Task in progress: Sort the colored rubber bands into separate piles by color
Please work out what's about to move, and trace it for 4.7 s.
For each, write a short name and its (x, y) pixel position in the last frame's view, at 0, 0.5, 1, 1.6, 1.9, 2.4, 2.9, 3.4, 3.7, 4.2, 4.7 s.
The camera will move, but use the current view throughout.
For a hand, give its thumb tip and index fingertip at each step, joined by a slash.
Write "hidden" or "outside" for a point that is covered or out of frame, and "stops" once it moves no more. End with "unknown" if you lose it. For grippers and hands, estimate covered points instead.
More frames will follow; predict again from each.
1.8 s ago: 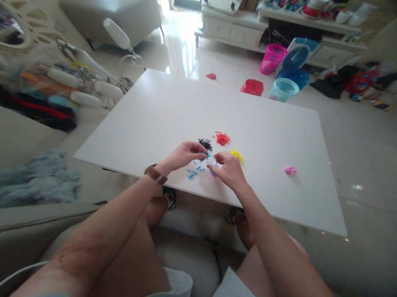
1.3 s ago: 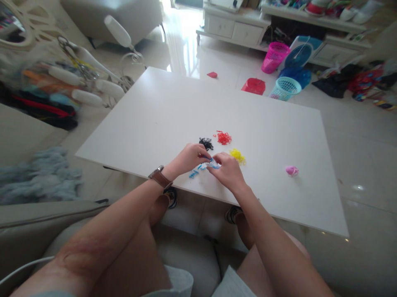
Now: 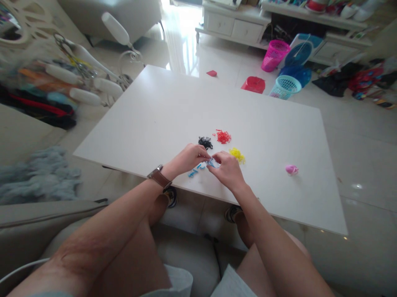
small clear plastic jar: (212, 163) (211, 164) (212, 163) (213, 162) (222, 150) (215, 152) (194, 133) (190, 131) (190, 134) (212, 152) (205, 151)
bunch of blue rubber bands: (210, 162) (210, 161) (210, 162) (213, 166) (216, 154) (215, 152) hidden hidden hidden hidden hidden
bunch of blue rubber bands: (195, 172) (195, 172) (195, 172) (195, 172) (195, 172) (195, 172) (195, 172) (189, 165) (202, 155) (220, 139) (207, 145)
left hand: (209, 159)/(212, 162) (208, 160)/(207, 160) (208, 158)/(211, 158) (207, 148)/(211, 148) (199, 141)/(201, 138) (214, 158)/(217, 147) (200, 138)/(193, 131) (197, 136)/(189, 130) (194, 143)/(190, 135) (211, 161)/(213, 153) (206, 157)/(209, 150)
right hand: (209, 165)/(211, 163) (208, 165)/(210, 163) (208, 164)/(211, 162) (210, 160)/(213, 155) (226, 148)/(232, 143) (215, 157)/(218, 147) (189, 179)/(196, 159) (195, 168)/(192, 170) (204, 154)/(205, 155) (226, 136)/(227, 138) (213, 146)/(211, 147)

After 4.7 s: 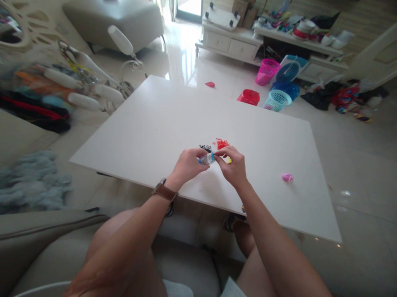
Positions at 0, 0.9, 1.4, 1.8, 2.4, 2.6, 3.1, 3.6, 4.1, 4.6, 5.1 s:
small clear plastic jar: (207, 159) (209, 155) (203, 150) (200, 151) (210, 159) (211, 160) (215, 163) (210, 165) (210, 167) stops
bunch of blue rubber bands: (212, 156) (210, 155) (205, 150) (200, 149) hidden hidden hidden hidden hidden hidden hidden
bunch of yellow rubber bands: (229, 160) (229, 160) (229, 160) (231, 161) (243, 151) (243, 151) (226, 153) (214, 159) (217, 165) stops
left hand: (208, 166)/(210, 158) (212, 160)/(212, 151) (209, 158)/(205, 150) (206, 157)/(202, 149) (210, 167)/(212, 160) unknown
right hand: (215, 155)/(213, 157) (236, 150)/(231, 152) (238, 164)/(237, 157) (233, 162)/(229, 161) (242, 150)/(245, 148) (241, 150)/(243, 148) (222, 155)/(223, 154) (217, 161)/(214, 161) (220, 165)/(216, 168) (216, 168)/(212, 172) (216, 169)/(214, 173)

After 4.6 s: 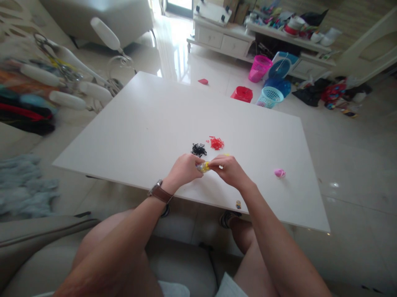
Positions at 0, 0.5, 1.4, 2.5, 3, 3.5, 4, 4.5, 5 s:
bunch of yellow rubber bands: (207, 166) (207, 167) (206, 165) (208, 163) (206, 161) (207, 161) (204, 159) (201, 158) hidden
bunch of yellow rubber bands: (230, 161) (230, 161) (230, 161) (230, 161) (230, 161) (230, 161) (222, 159) (227, 153) (215, 154)
left hand: (200, 173)/(206, 169) (199, 173)/(204, 173) (203, 171)/(210, 164) (206, 166)/(213, 158) (205, 166)/(212, 158) (204, 165)/(211, 158) (202, 165)/(209, 157) (200, 166)/(206, 157) unknown
right hand: (209, 166)/(205, 170) (209, 167)/(208, 172) (212, 164)/(208, 162) (206, 167)/(206, 165) (206, 167)/(207, 167) (235, 158)/(232, 152) (220, 161)/(218, 159) (223, 151)/(225, 151) (213, 155)/(215, 154)

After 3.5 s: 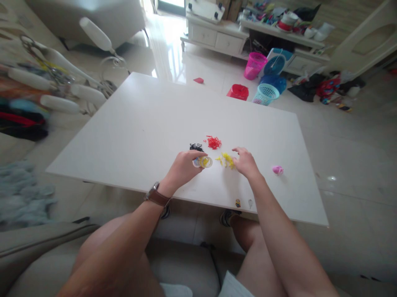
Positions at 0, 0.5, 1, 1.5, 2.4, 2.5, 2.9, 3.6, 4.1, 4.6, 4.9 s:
bunch of yellow rubber bands: (228, 160) (221, 159) (225, 152) (213, 154) (207, 163) (206, 164) (207, 168) (207, 168) (208, 166) (208, 165) (206, 162)
right hand: (233, 157)/(230, 151) (219, 160)/(216, 159) (221, 150)/(223, 150) (210, 155)/(212, 154) (207, 163)/(204, 165) (207, 164)/(203, 167) (211, 167)/(209, 171) (211, 166)/(208, 170) (214, 165)/(211, 167) (214, 161)/(214, 163) (208, 168)/(207, 166)

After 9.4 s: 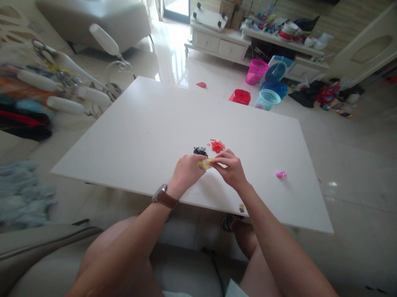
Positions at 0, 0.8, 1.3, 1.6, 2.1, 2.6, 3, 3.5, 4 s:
bunch of yellow rubber bands: (210, 163) (209, 165) (209, 164) (208, 162) (207, 157) (202, 157) (203, 162) (206, 164) (206, 166)
right hand: (210, 163)/(209, 165) (212, 164)/(209, 166) (214, 164)/(218, 162) (221, 155)/(218, 156) (217, 171)/(213, 164) (219, 157)/(215, 157) (209, 162)/(206, 161) (207, 172)/(207, 169) (210, 169)/(210, 169)

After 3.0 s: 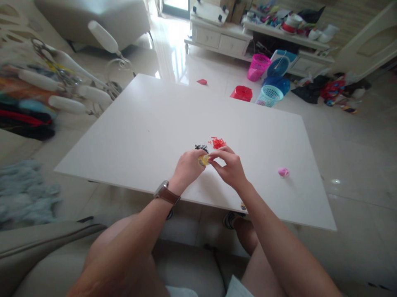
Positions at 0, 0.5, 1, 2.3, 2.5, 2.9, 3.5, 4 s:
small clear plastic jar: (204, 160) (207, 162) (208, 164) (210, 163) (209, 164) (211, 159) (186, 148) (180, 150)
bunch of yellow rubber bands: (205, 160) (207, 162) (208, 164) (209, 163) (208, 164) (211, 159) (185, 147) (181, 150)
left hand: (204, 163)/(209, 158) (207, 166)/(213, 159) (211, 167)/(217, 159) (211, 167)/(219, 160) (211, 168)/(219, 160) (215, 165)/(215, 156) (190, 153)/(188, 147) (185, 155)/(185, 149)
right hand: (211, 159)/(208, 158) (208, 169)/(208, 166) (212, 166)/(212, 166) (212, 167)/(211, 170) (211, 167)/(211, 171) (231, 154)/(220, 147) (213, 159)/(209, 156) (201, 152)/(197, 151)

